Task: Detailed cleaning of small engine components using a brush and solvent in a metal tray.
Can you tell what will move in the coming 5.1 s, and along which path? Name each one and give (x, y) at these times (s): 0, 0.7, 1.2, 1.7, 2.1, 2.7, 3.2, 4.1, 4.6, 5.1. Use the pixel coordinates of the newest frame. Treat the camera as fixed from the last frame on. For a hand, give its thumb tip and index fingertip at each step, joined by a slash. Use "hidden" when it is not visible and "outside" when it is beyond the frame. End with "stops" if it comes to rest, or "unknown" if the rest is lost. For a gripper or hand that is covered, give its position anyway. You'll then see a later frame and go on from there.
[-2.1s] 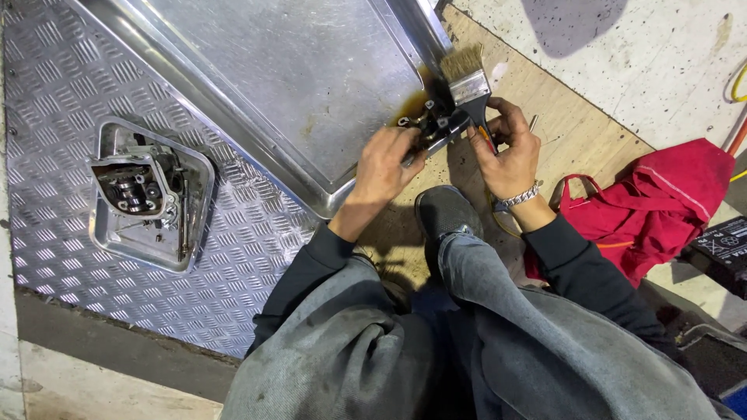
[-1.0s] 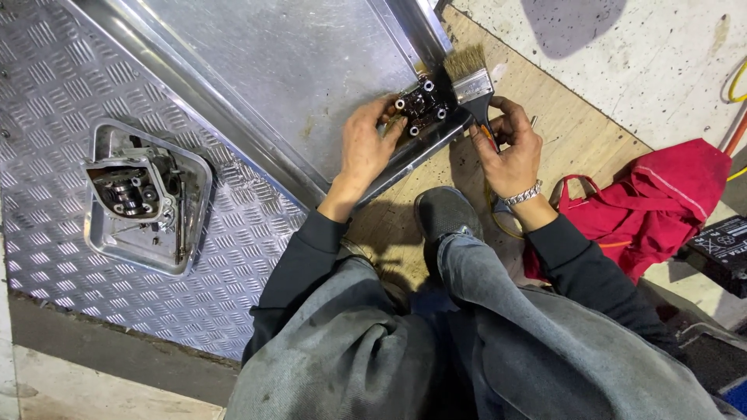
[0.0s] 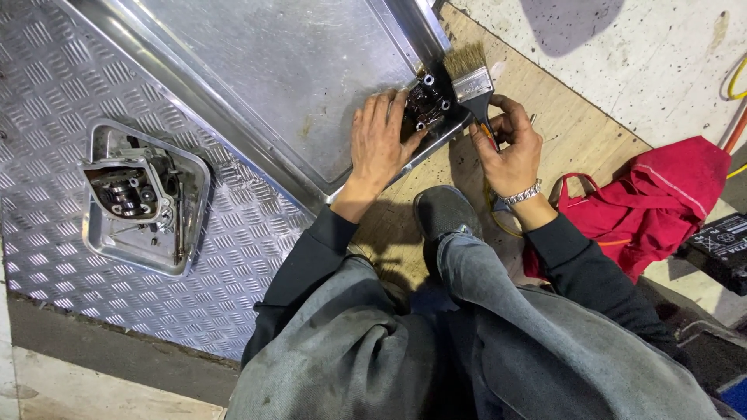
dark metal rocker arm assembly: (425, 103) (398, 104) (386, 114) (387, 121) (385, 120) (427, 105) (423, 102) (424, 104) (426, 112) (430, 124)
left hand: (422, 132)/(405, 90) (412, 124)/(377, 101) (355, 125)/(376, 134) (356, 134)/(374, 135) (357, 138)/(370, 139) (425, 135)/(406, 95) (423, 132)/(401, 93) (429, 136)/(402, 95) (417, 122)/(403, 115) (429, 147)/(416, 131)

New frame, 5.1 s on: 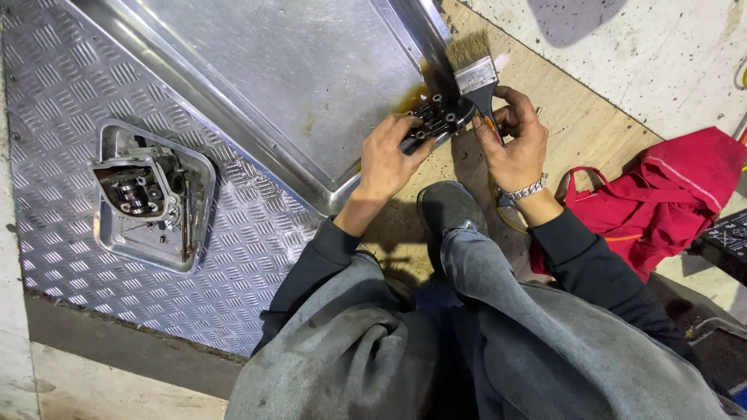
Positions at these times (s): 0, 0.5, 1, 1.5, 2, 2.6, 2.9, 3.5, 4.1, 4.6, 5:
dark metal rocker arm assembly: (432, 119) (436, 117) (428, 98) (428, 97) (426, 96) (372, 112) (366, 113) stops
paintbrush with black and orange handle: (477, 83) (479, 82) (480, 81) (483, 81) (482, 82) (460, 87) stops
left hand: (431, 142)/(418, 126) (427, 125)/(413, 103) (405, 109)/(405, 94) (421, 121)/(405, 88) (430, 127)/(404, 86) (355, 130)/(337, 121) (347, 131)/(335, 125) (348, 130)/(338, 127) (333, 137)/(341, 140) (330, 139)/(345, 139) (340, 140)/(336, 131)
right hand: (479, 118)/(499, 91) (480, 118)/(500, 91) (482, 117)/(501, 88) (483, 116)/(503, 90) (483, 117)/(502, 91) (465, 123)/(483, 94) (462, 125)/(480, 96) stops

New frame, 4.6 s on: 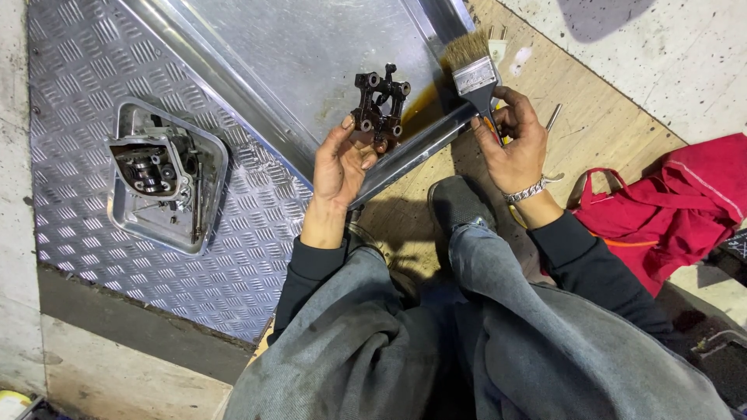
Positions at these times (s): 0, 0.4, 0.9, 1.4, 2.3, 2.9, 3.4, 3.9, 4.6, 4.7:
dark metal rocker arm assembly: (381, 105) (380, 105) (371, 102) (315, 88) (227, 140) (314, 114) (327, 117) (335, 124) (341, 125) (343, 126)
paintbrush with black and orange handle: (476, 83) (478, 83) (475, 81) (469, 84) (456, 89) (453, 91) (450, 92) (449, 94) (420, 101) (417, 104)
left hand: (345, 125)/(359, 126) (355, 127)/(352, 118) (363, 119)/(324, 109) (297, 111)/(278, 103) (205, 177)/(220, 123) (307, 141)/(310, 117) (323, 150)/(312, 120) (332, 159)/(314, 122) (345, 163)/(316, 120) (347, 165)/(316, 121)
right hand: (477, 120)/(498, 92) (479, 120)/(500, 93) (476, 118)/(497, 90) (471, 122)/(491, 92) (461, 125)/(478, 96) (457, 126)/(475, 97) (457, 128)/(473, 99) (456, 128)/(472, 99) (436, 134)/(444, 101) (433, 134)/(441, 104)

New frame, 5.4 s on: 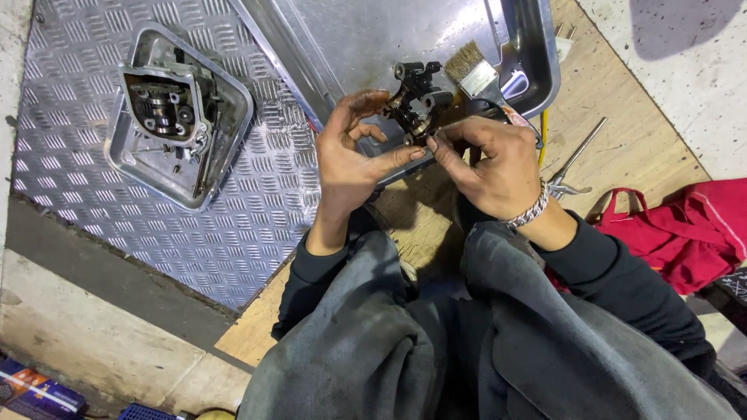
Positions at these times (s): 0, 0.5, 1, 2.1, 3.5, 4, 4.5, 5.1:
dark metal rocker arm assembly: (416, 100) (416, 96) (416, 99) (422, 100) (442, 118) (440, 118) (436, 122) (426, 155)
left hand: (422, 152)/(379, 90) (423, 148)/(373, 100) (426, 148)/(369, 104) (429, 148)/(371, 112) (426, 161)/(413, 126) (429, 158)/(416, 130) (435, 165)/(415, 132) (428, 184)/(410, 168)
right hand: (432, 137)/(440, 142) (432, 134)/(439, 144) (434, 132)/(440, 140) (441, 134)/(442, 142) (459, 144)/(468, 106) (450, 154)/(466, 107) (440, 164)/(459, 112) (455, 168)/(466, 134)

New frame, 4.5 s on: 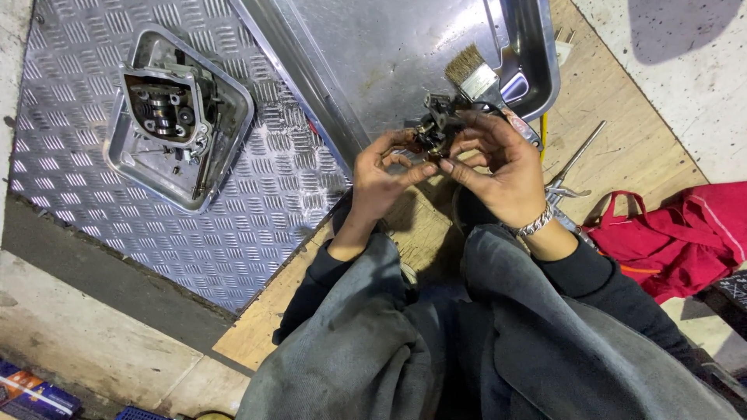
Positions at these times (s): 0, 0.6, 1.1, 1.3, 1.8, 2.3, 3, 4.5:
dark metal rocker arm assembly: (438, 125) (427, 157) (378, 135) (379, 134) (359, 130) (322, 125) (412, 134) (410, 146)
paintbrush with black and orange handle: (487, 89) (487, 89) (551, 70) (544, 92) (490, 110) (500, 108) (483, 90) (483, 90)
left hand: (436, 168)/(416, 134) (430, 186)/(411, 170) (379, 162)/(363, 154) (378, 160)/(363, 152) (359, 159)/(346, 152) (326, 156)/(317, 151) (402, 165)/(404, 152) (398, 177)/(401, 160)
right hand: (441, 166)/(460, 115) (456, 171)/(467, 136) (572, 96)/(578, 76) (565, 110)/(564, 100) (516, 129)/(515, 113) (526, 126)/(533, 110) (424, 166)/(432, 127) (419, 183)/(422, 141)

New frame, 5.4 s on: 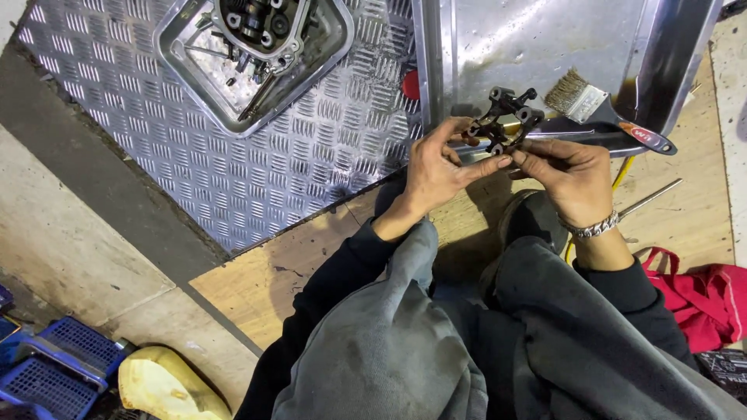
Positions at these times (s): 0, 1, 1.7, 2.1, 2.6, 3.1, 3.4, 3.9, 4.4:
dark metal rocker arm assembly: (504, 119) (504, 121) (499, 124) (498, 123) (507, 136) (510, 167) (512, 169) (511, 167) (518, 164)
left hand: (505, 164)/(474, 123) (503, 161)/(472, 122) (497, 166)/(466, 120) (495, 165)/(462, 121) (493, 169)/(475, 105) (506, 166)/(501, 135) (510, 171)/(503, 140) (506, 164)/(508, 130) (502, 154)/(504, 137)
right hand: (511, 156)/(520, 146) (510, 154)/(516, 148) (510, 158)/(517, 162) (509, 159)/(511, 160) (511, 162)/(529, 146) (503, 189)/(517, 162) (498, 193)/(517, 164) (498, 195)/(515, 166) (537, 177)/(542, 157)

